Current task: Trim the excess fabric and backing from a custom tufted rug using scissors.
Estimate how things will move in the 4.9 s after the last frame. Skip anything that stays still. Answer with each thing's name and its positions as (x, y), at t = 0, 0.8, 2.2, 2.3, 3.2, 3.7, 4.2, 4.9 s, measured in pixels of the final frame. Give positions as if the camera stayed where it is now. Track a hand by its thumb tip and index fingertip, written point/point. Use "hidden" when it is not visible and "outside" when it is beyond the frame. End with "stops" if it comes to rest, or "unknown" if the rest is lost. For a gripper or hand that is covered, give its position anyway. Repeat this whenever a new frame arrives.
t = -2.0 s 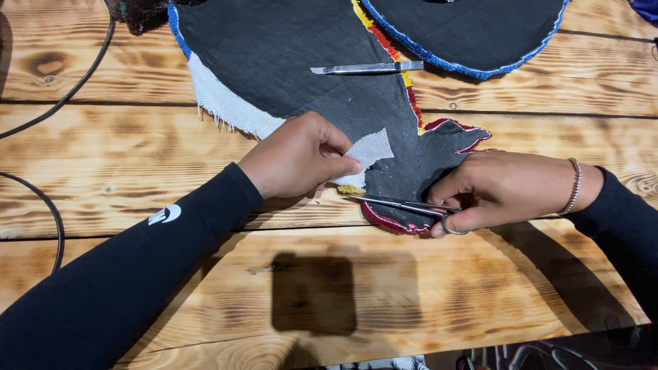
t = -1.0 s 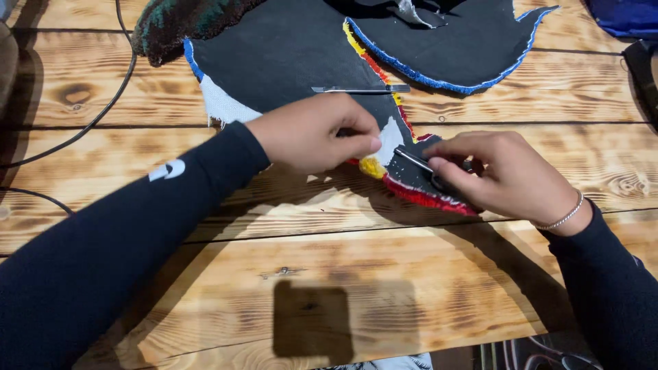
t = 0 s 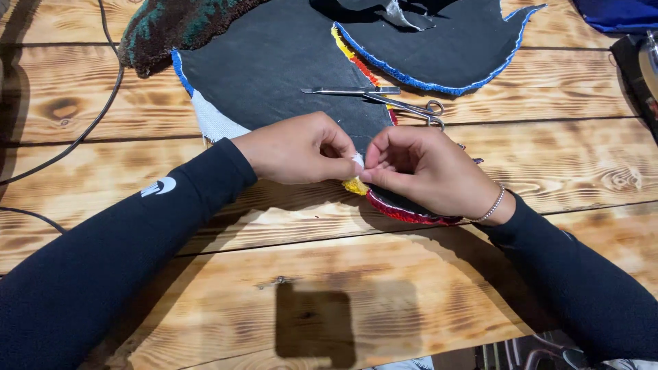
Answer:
left hand: (358, 174)/(351, 181) (358, 176)/(334, 187) (359, 174)/(336, 186) (360, 175)/(334, 187) (358, 173)/(348, 184) stops
right hand: (365, 177)/(369, 174) (347, 201)/(353, 188) (355, 196)/(359, 184) (355, 197)/(359, 185) (358, 197)/(367, 187) (359, 194)/(366, 187) (351, 191)/(358, 186) (356, 193)/(363, 185)

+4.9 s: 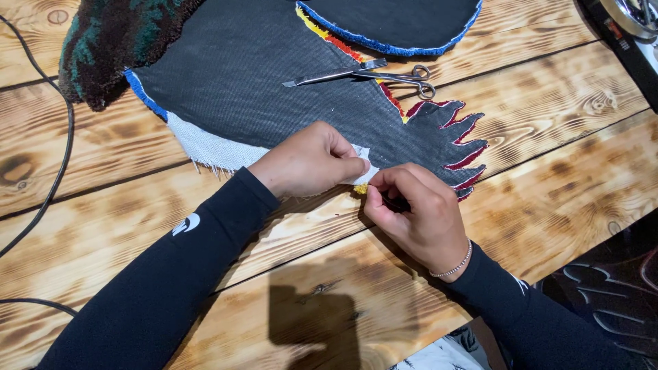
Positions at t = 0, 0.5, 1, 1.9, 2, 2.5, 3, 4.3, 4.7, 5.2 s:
steel scissors: (395, 77) (395, 77) (395, 77) (395, 77) (395, 77) (395, 77) (395, 77) (390, 79) (385, 73) (435, 173)
rooster-shaped tufted rug with black backing and white excess fabric: (288, 90) (287, 91) (287, 92) (288, 92) (288, 91) (288, 93) (288, 93) (301, 84) (299, 81) (295, 81)
left hand: (366, 167)/(358, 182) (367, 166)/(355, 185) (366, 169)/(345, 191) (367, 169)/(351, 189) (367, 169)/(351, 189) (367, 168)/(350, 192) (365, 168)/(346, 190) (366, 179)/(331, 183) (363, 169)/(344, 178) (364, 169)/(335, 175)
right hand: (371, 192)/(378, 183) (366, 200)/(368, 185) (368, 203)/(369, 190) (374, 206)/(369, 185) (373, 207)/(370, 189) (368, 205)/(370, 194) (367, 202)/(371, 186) (413, 98)/(409, 75) (418, 89)/(409, 74) (481, 191)/(454, 172)

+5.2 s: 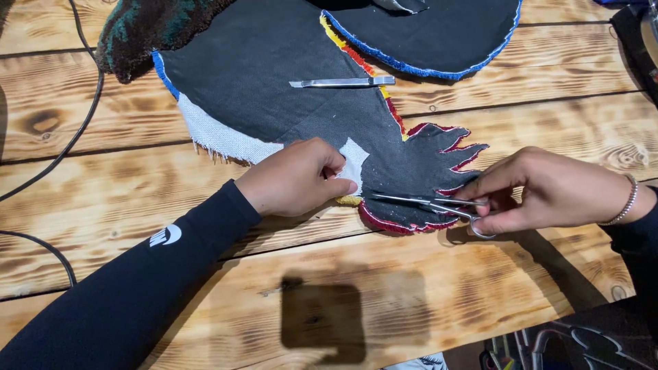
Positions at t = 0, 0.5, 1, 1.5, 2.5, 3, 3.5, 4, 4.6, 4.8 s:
steel scissors: (430, 205) (413, 204) (409, 203) (410, 201) (409, 195) (409, 194) (415, 194) stops
right hand: (477, 232)/(454, 206) (455, 228)/(431, 210) (455, 225)/(434, 210) (454, 227)/(441, 220) (451, 211)/(447, 202) (446, 213)/(449, 197) (448, 213)/(451, 200) (449, 211)/(454, 201) (455, 208)/(458, 201) (452, 212)/(462, 202)

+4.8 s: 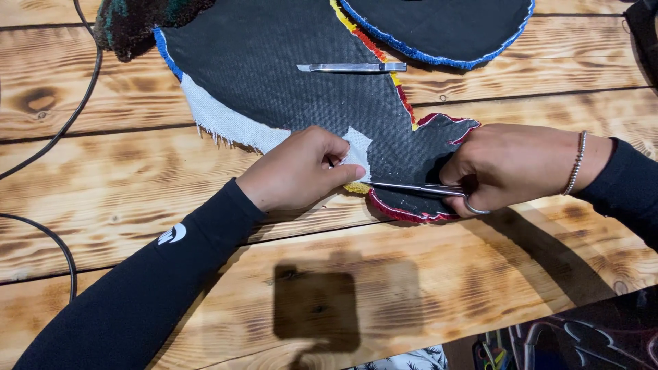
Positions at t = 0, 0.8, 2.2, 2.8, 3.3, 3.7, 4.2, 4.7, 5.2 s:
left hand: (363, 170)/(333, 182) (364, 171)/(334, 182) (365, 170)/(334, 183) (366, 168)/(334, 181) (368, 167)/(348, 178) (367, 168)/(345, 181) (366, 168)/(342, 181) (370, 169)/(352, 179) (365, 168)/(352, 175)

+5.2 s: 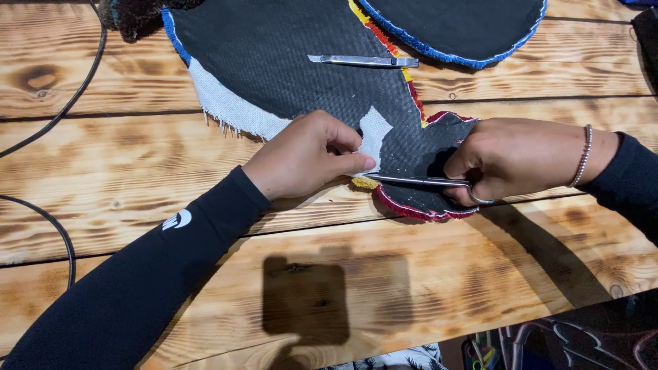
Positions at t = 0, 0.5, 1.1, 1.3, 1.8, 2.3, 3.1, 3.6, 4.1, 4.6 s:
left hand: (372, 164)/(358, 171) (363, 174)/(361, 160) (367, 168)/(365, 159) (368, 168)/(366, 160) (368, 167)/(369, 157) (369, 166)/(369, 157) (369, 164)/(369, 150) (369, 163)/(371, 152) (367, 163)/(368, 146) (355, 164)/(351, 164)
right hand: (470, 200)/(471, 201) (458, 212)/(479, 201) (461, 204)/(472, 197) (472, 195)/(468, 198) (462, 210)/(473, 206) (458, 201)/(471, 193) (469, 195)/(474, 192) (461, 209)/(467, 203) (466, 206)/(473, 195) (466, 214)/(480, 202)

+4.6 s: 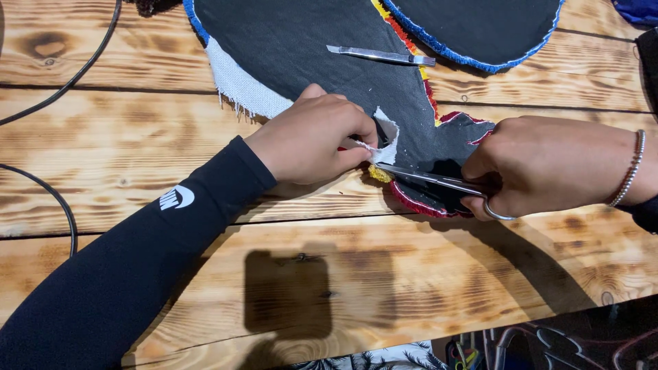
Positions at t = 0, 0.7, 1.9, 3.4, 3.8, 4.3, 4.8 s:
steel scissors: (444, 182) (514, 168) (448, 258) (445, 254) (451, 255) (432, 255) (440, 257)
rooster-shaped tufted rug with black backing and white excess fabric: (331, 61) (317, 60) (349, 80) (353, 84) (354, 83) (358, 83) (359, 86)
left hand: (370, 155)/(364, 156) (405, 141)/(397, 130) (371, 224)/(377, 214) (376, 203)/(387, 189) (374, 200)/(385, 190) (385, 193)/(387, 186) (386, 191)/(372, 190)
right hand: (475, 211)/(488, 200) (546, 208)/(592, 190) (458, 286)/(477, 317) (443, 284)/(464, 312) (448, 285)/(468, 315) (428, 280)/(451, 310) (444, 278)/(451, 313)

